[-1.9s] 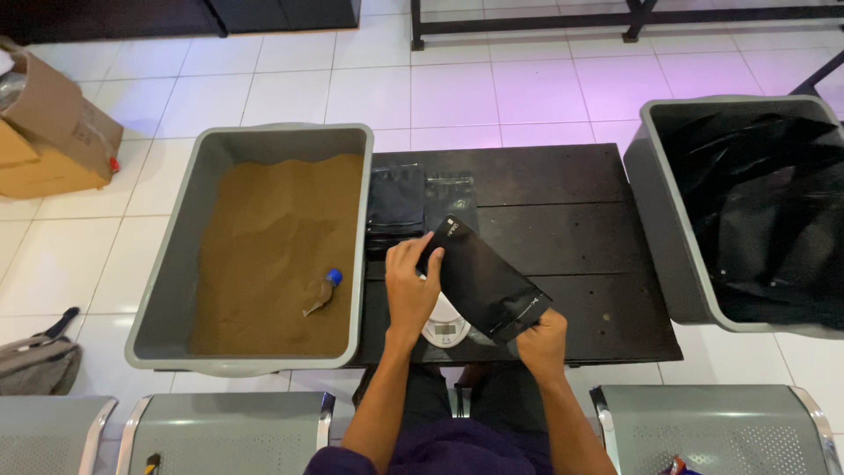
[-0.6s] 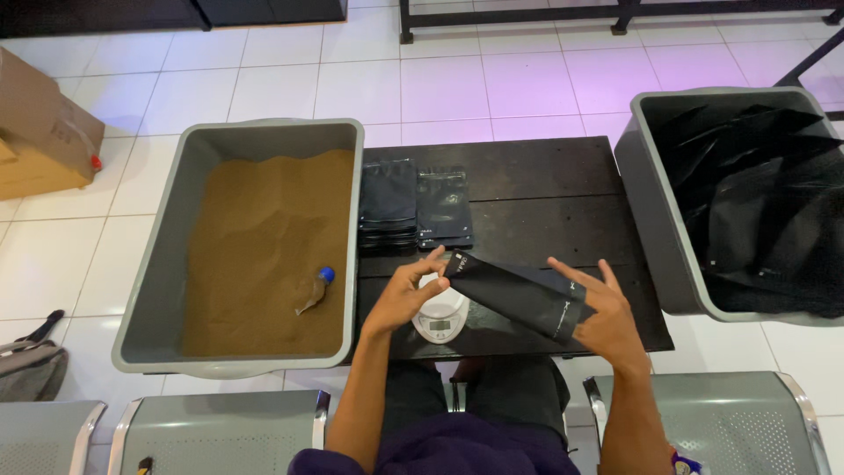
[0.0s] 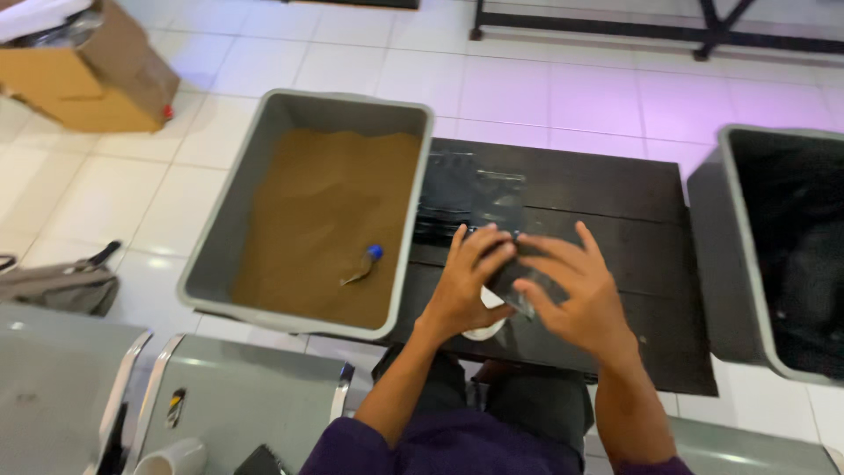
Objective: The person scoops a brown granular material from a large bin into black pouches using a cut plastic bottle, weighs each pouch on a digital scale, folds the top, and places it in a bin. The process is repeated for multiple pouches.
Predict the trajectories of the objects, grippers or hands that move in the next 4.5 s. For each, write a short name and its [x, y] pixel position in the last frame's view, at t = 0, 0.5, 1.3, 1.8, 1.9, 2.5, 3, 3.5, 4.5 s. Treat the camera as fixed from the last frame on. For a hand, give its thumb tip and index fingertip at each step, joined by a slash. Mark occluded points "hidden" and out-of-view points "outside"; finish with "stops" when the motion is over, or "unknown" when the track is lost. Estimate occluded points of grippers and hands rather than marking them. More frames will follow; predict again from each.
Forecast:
black stand-up pouch: [508, 274] [264, 243] [274, 234] [281, 229] [277, 230] [272, 230] [279, 225] [300, 229] [285, 225]
cut plastic bottle scoop with blue cap: [363, 265] [363, 265] [365, 213] [376, 156] [371, 153] [357, 231] [357, 270] [354, 174] [352, 267]
left hand: [516, 305]/[514, 249] [309, 244]/[228, 228] [312, 241]/[243, 215] [315, 235]/[248, 212] [314, 235]/[245, 214] [309, 234]/[240, 215] [314, 233]/[247, 210] [329, 246]/[277, 208] [317, 239]/[254, 212]
right hand: [516, 282]/[522, 264] [376, 243]/[373, 243] [380, 213]/[384, 205] [388, 155]/[382, 144] [381, 144]/[376, 135] [368, 232]/[362, 227] [374, 285]/[357, 276] [375, 180]/[364, 159] [362, 284]/[349, 276]

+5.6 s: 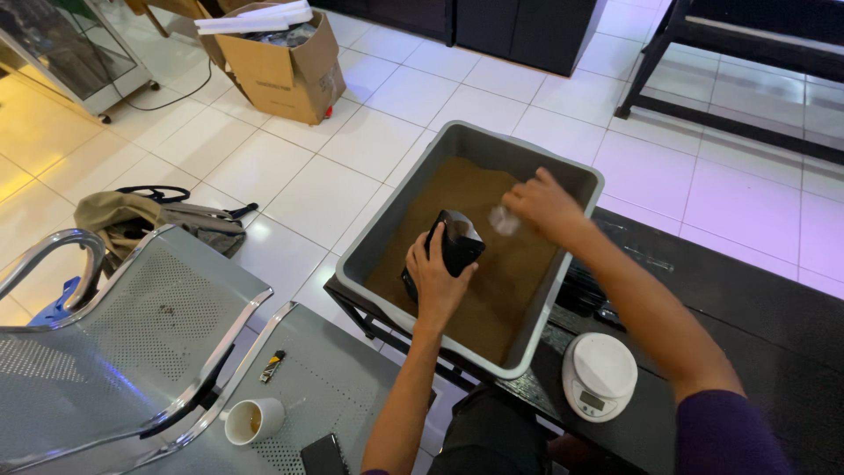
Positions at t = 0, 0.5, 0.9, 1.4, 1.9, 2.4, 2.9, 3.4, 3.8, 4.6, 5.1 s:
cut plastic bottle scoop with blue cap: [505, 219] [493, 292] [532, 217] [491, 219] [515, 266] [514, 270] [493, 300] [520, 221] [488, 222] [495, 294] [516, 207]
right hand: [528, 219]/[509, 203] [494, 313]/[489, 288] [549, 227]/[545, 212] [522, 218]/[499, 200] [517, 257]/[510, 259] [515, 271]/[510, 263] [498, 301]/[485, 297] [541, 217]/[527, 200] [507, 232]/[495, 209] [501, 290]/[487, 286] [540, 200]/[529, 184]

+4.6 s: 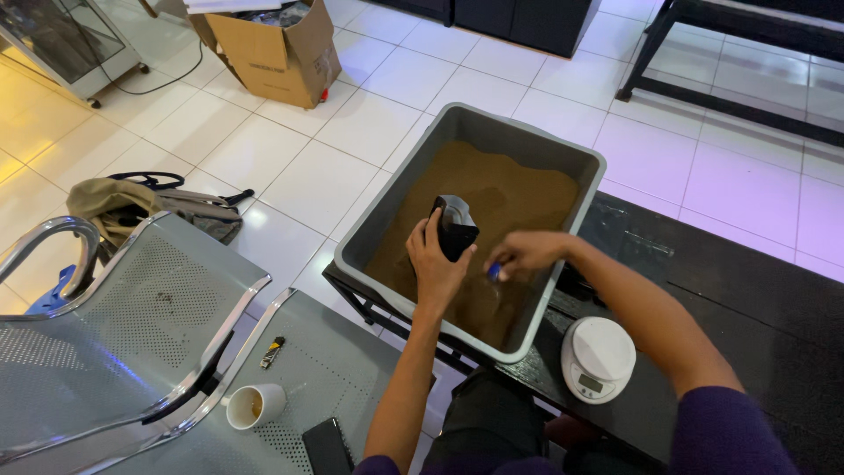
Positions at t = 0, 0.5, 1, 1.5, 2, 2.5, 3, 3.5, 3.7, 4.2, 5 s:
cut plastic bottle scoop with blue cap: [494, 282] [516, 194] [509, 197] [485, 290] [522, 206] [483, 197] [488, 309] [512, 237] [514, 197] [491, 182] [504, 280]
left hand: [475, 251]/[438, 210] [475, 258]/[447, 213] [474, 258]/[444, 214] [472, 251]/[438, 210] [472, 253]/[440, 212] [476, 258]/[445, 213] [475, 254]/[440, 212] [474, 252]/[438, 211] [474, 254]/[440, 213] [475, 255]/[440, 214] [506, 253]/[442, 207]
right hand: [501, 278]/[487, 274] [542, 187]/[530, 170] [525, 199]/[512, 183] [488, 290]/[476, 289] [549, 197]/[533, 182] [502, 199]/[485, 184] [489, 312]/[474, 309] [531, 225]/[515, 215] [540, 182]/[523, 168] [510, 180]/[496, 166] [498, 251]/[504, 242]

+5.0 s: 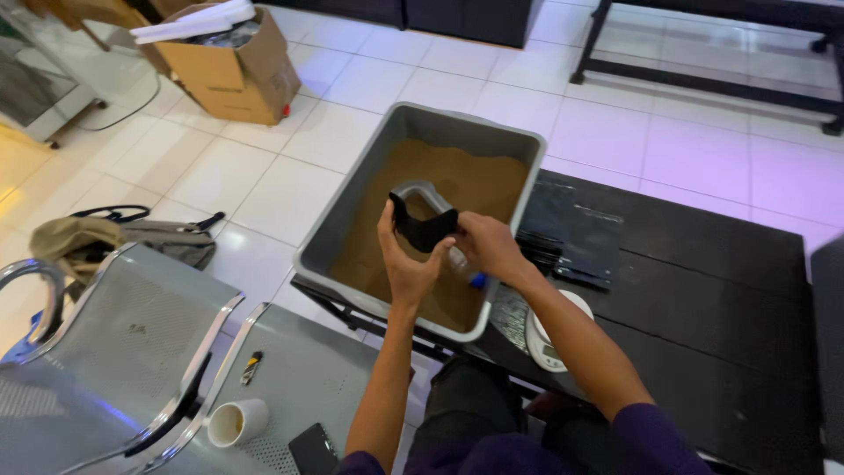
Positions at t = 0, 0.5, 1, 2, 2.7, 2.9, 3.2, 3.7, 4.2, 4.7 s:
black stand-up pouch: [423, 222] [648, 293] [660, 345] [572, 306] [572, 306] [575, 309] [560, 292] [512, 256] [515, 258] [547, 280]
left hand: [453, 239]/[387, 202] [653, 313]/[629, 259] [641, 333]/[645, 307] [509, 311]/[514, 294] [521, 314]/[522, 293] [546, 304]/[550, 295] [522, 291]/[531, 294] [503, 279]/[500, 274] [505, 284]/[496, 270] [520, 293]/[519, 281]
right hand: [455, 240]/[459, 230] [667, 323]/[670, 321] [669, 358]/[681, 356] [615, 342]/[619, 327] [599, 348]/[608, 329] [590, 329]/[598, 317] [574, 333]/[593, 311] [539, 290]/[569, 247] [544, 295]/[573, 264] [551, 323]/[580, 296]

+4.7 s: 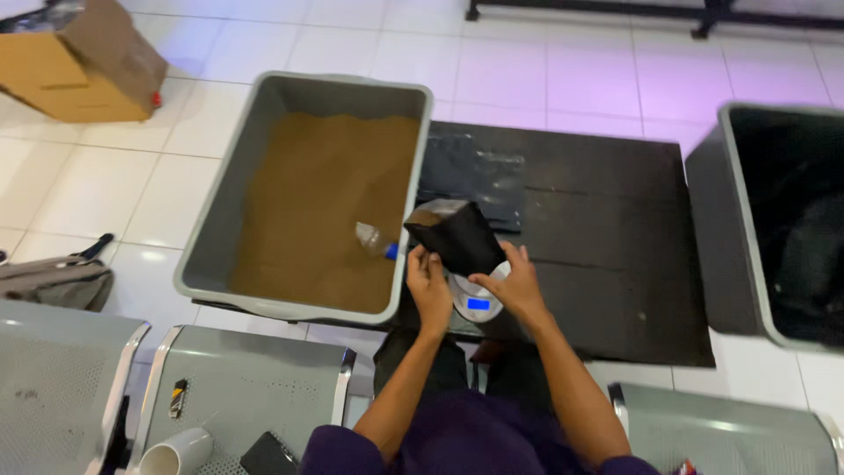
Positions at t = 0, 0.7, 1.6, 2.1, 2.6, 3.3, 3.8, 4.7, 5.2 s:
black stand-up pouch: [458, 237] [488, 265] [489, 258] [434, 229] [426, 225] [492, 262] [492, 262] [526, 260] [577, 303]
left hand: [433, 257]/[430, 244] [423, 270]/[424, 258] [461, 260]/[465, 255] [421, 252]/[426, 248] [425, 250]/[421, 238] [442, 270]/[444, 254] [434, 268]/[440, 261] [495, 255]/[498, 249] [551, 274]/[560, 272]
right hand: [468, 279]/[491, 245] [534, 276]/[528, 263] [511, 271]/[513, 267] [467, 271]/[497, 226] [463, 260]/[485, 218] [514, 286]/[527, 263] [514, 286]/[516, 274] [545, 268]/[549, 272] [613, 293]/[609, 296]

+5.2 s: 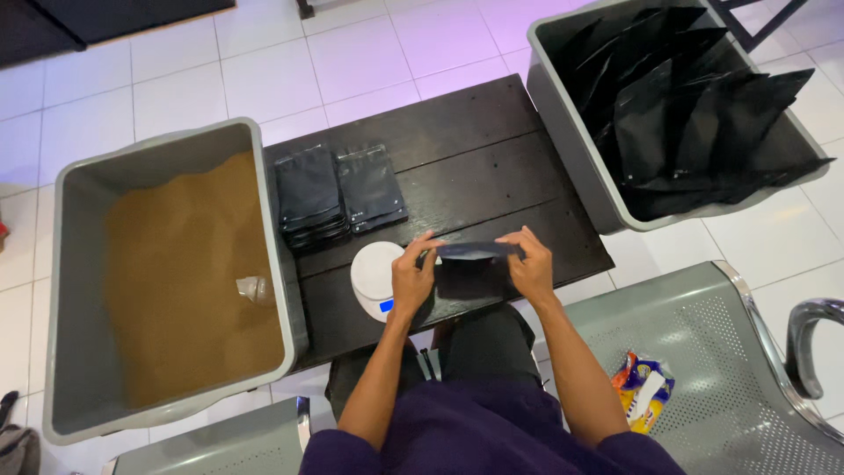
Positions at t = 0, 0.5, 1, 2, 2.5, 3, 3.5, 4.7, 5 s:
black stand-up pouch: [472, 265] [472, 258] [473, 254] [474, 256] [473, 255] [649, 139] [638, 149] stops
black stand-up pouch: [371, 186] [371, 186] [371, 186] [371, 186] [371, 186] [371, 186] [371, 186] [388, 173] [400, 223]
left hand: [437, 250]/[442, 245] [470, 252]/[469, 240] [472, 245]/[475, 238] [462, 251]/[468, 236] [455, 251]/[457, 261] [642, 146]/[610, 105] [571, 165]/[560, 135] [341, 242]/[333, 227] [354, 219]/[334, 199]
right hand: [500, 242]/[497, 246] [473, 252]/[476, 239] [474, 245]/[477, 240] [503, 235]/[495, 235] [457, 278]/[501, 241] [609, 190]/[681, 139] [589, 182]/[610, 144] [404, 175]/[405, 174] [451, 208]/[438, 210]

